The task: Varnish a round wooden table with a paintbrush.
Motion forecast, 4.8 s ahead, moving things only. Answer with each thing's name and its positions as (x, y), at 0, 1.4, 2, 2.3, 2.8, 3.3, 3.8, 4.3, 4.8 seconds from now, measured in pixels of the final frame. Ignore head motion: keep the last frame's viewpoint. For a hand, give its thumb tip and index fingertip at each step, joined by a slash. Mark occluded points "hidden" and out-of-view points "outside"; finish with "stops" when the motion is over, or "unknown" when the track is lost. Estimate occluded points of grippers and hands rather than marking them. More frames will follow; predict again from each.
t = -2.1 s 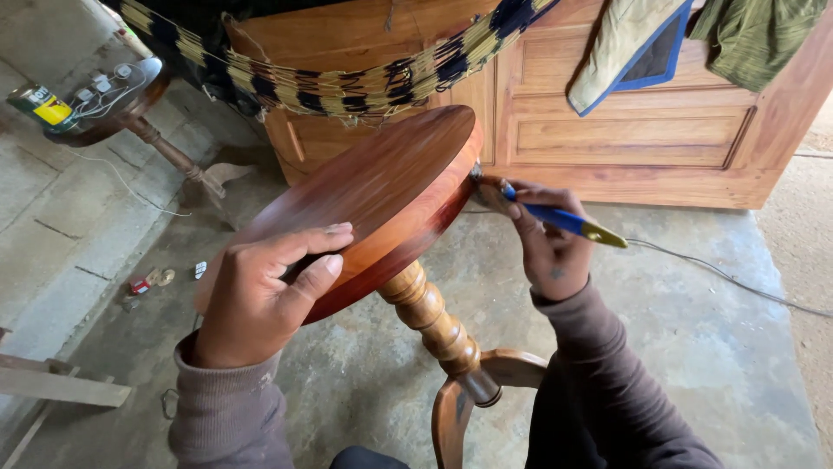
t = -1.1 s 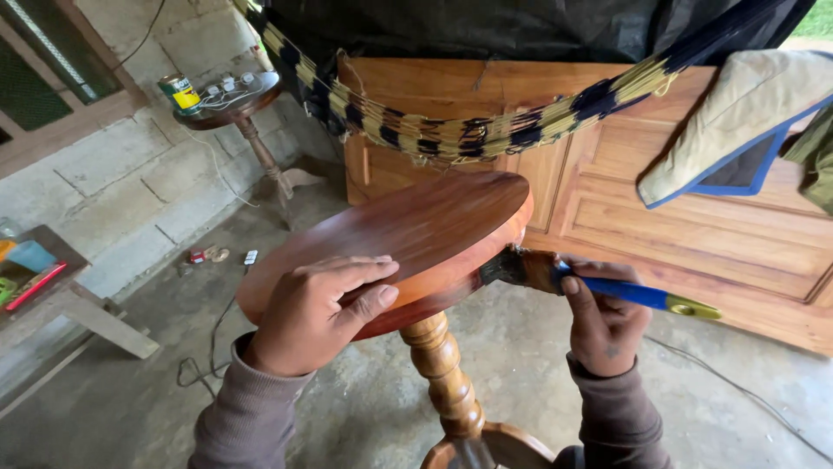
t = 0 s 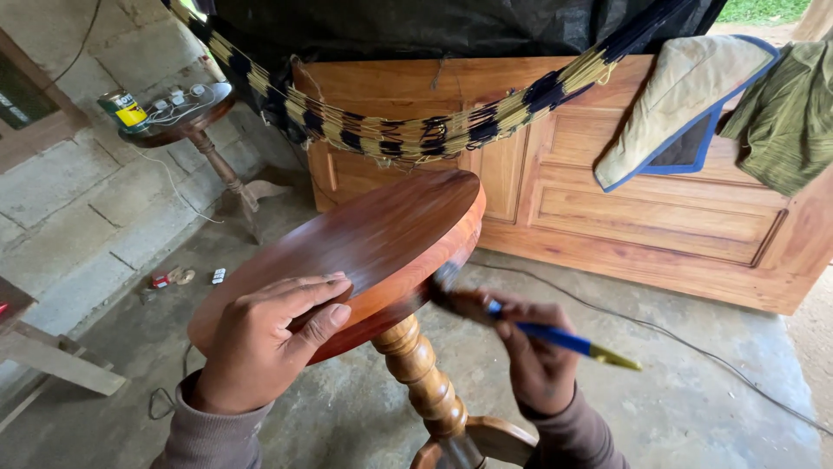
round reddish wooden pedestal table: (362, 254) (345, 255) (336, 257) (330, 256) (332, 256) (331, 258) (336, 258) (351, 257) (355, 257)
paintbrush with blue and yellow handle: (527, 326) (432, 400) (542, 350) (529, 341) (359, 463) (571, 322) (467, 419) (479, 392) (566, 252)
left hand: (342, 311)/(340, 285) (348, 299)/(348, 277) (339, 298)/(347, 279) (346, 296)/(353, 276) (351, 296)/(360, 277) (350, 296)/(358, 276) (356, 297)/(365, 277) (353, 301)/(363, 277) (346, 302)/(357, 279)
right hand: (504, 325)/(515, 313) (418, 396)/(428, 390) (517, 338)/(532, 340) (509, 330)/(525, 324) (346, 460)/(360, 450) (550, 313)/(567, 312) (447, 389)/(458, 387) (459, 391)/(473, 378) (551, 251)/(559, 244)

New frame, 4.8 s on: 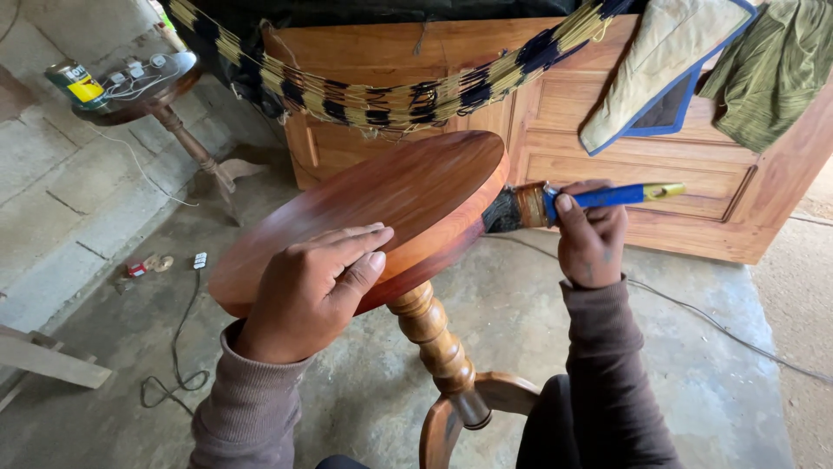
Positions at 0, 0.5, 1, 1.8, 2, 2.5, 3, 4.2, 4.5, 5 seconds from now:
paintbrush with blue and yellow handle: (579, 201) (590, 206) (619, 241) (610, 223) (607, 213) (585, 237) (591, 217) (571, 249) (596, 199) (566, 269)
right hand: (565, 201)/(571, 194) (567, 202)/(577, 197) (605, 240)/(610, 231) (602, 223)/(613, 212) (597, 212)/(610, 201) (564, 241)/(576, 233) (587, 222)/(597, 212) (572, 257)/(583, 245) (586, 201)/(599, 192) (545, 271)/(556, 263)

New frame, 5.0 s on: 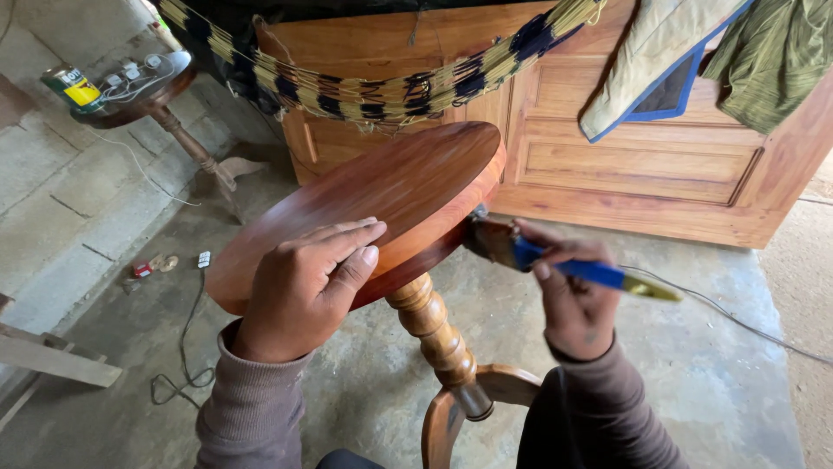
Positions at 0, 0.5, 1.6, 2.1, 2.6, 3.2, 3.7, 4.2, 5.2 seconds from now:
round reddish wooden pedestal table: (377, 205) (376, 208) (380, 214) (387, 213) (394, 213) (396, 211) (396, 208) (394, 213) (382, 213)
paintbrush with blue and yellow handle: (562, 262) (518, 318) (574, 174) (600, 207) (572, 160) (582, 190) (578, 150) (580, 150) (613, 175)
left hand: (370, 249)/(376, 227) (371, 252)/(376, 230) (367, 256)/(374, 232) (360, 262)/(369, 239) (374, 261)/(380, 236) (375, 263)/(383, 238) (381, 255)/(387, 231) (388, 258)/(392, 234) (389, 253)/(394, 232)
right hand: (541, 265)/(552, 257) (505, 327)/(517, 314) (564, 174)/(574, 164) (601, 209)/(612, 195) (566, 160)/(574, 150) (592, 190)/(600, 173) (573, 149)/(580, 138) (573, 154)/(579, 145) (612, 168)/(613, 159)

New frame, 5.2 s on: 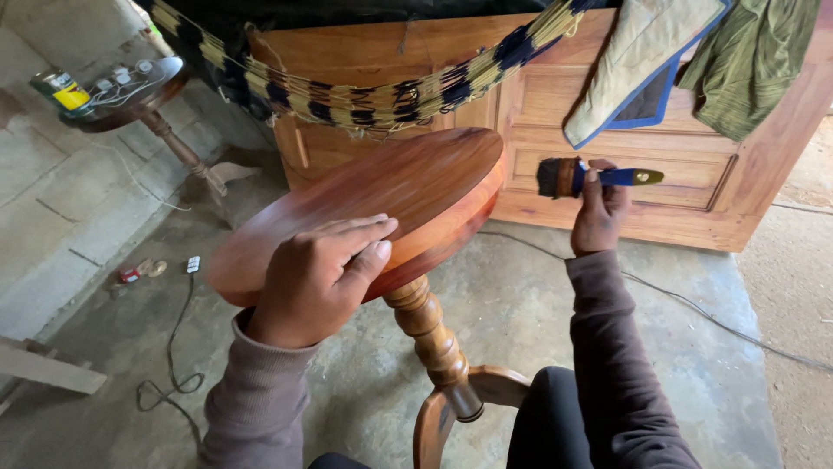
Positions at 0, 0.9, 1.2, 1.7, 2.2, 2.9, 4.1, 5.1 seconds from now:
round reddish wooden pedestal table: (375, 206) (376, 217) (370, 218) (378, 218) (365, 200) (357, 210) (357, 188) (328, 208)
paintbrush with blue and yellow handle: (596, 177) (407, 136) (408, 120) (394, 110) (202, 170) (201, 378) (138, 442) (164, 453)
left hand: (381, 244)/(386, 224) (393, 211)/(390, 192) (430, 198)/(405, 115) (420, 137)/(414, 108) (210, 167)/(208, 148) (185, 363)/(189, 343) (103, 439)/(116, 423) (131, 451)/(146, 439)
right hand: (595, 171)/(596, 162) (404, 155)/(395, 141) (415, 151)/(404, 123) (416, 149)/(413, 98) (417, 136)/(430, 157) (424, 197)/(408, 167) (384, 174)/(394, 159) (311, 205)/(305, 178)

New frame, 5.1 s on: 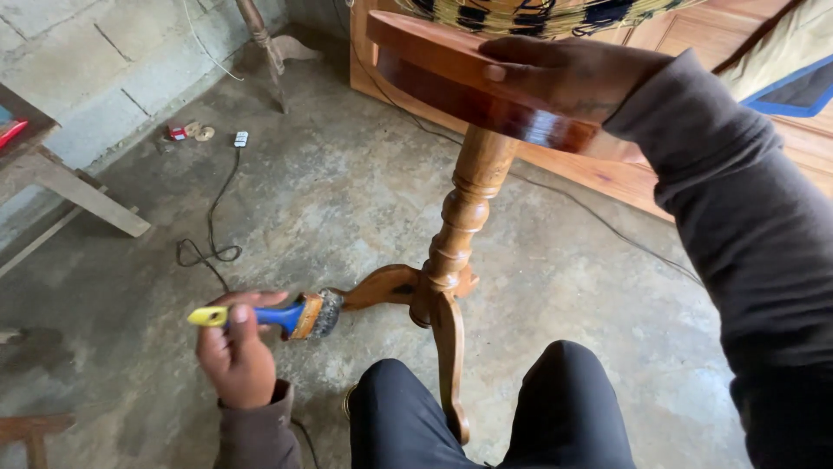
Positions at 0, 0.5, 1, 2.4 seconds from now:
round reddish wooden pedestal table: (501, 98) (469, 109) (459, 111) (403, 135)
paintbrush with blue and yellow handle: (269, 315) (318, 277) (343, 203) (232, 188)
left hand: (242, 304)/(251, 297) (333, 272)/(333, 274) (376, 180)/(349, 136) (266, 153)/(264, 140)
right hand: (493, 86)/(479, 52) (434, 109)/(427, 86) (504, 111)/(489, 95) (505, 139)/(503, 111)

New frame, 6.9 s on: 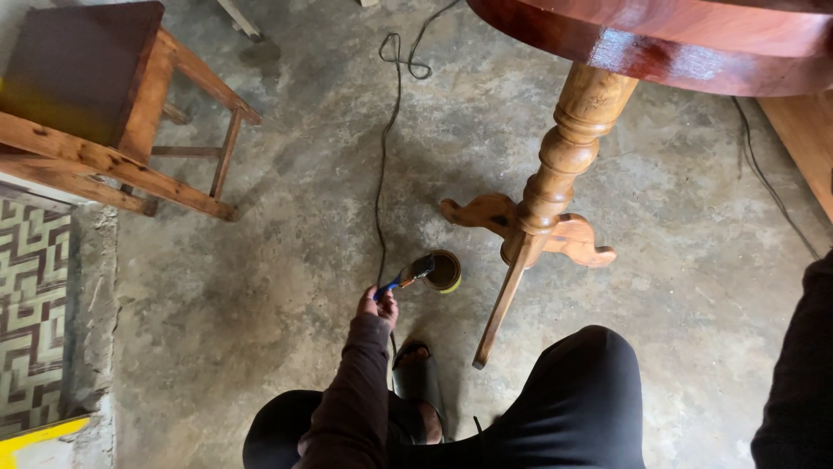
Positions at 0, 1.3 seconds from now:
round reddish wooden pedestal table: (638, 46) (616, 13)
paintbrush with blue and yellow handle: (401, 280) (656, 233)
left hand: (375, 278)/(388, 286) (641, 254)/(636, 228)
right hand: (784, 73)/(778, 47) outside/(752, 19)

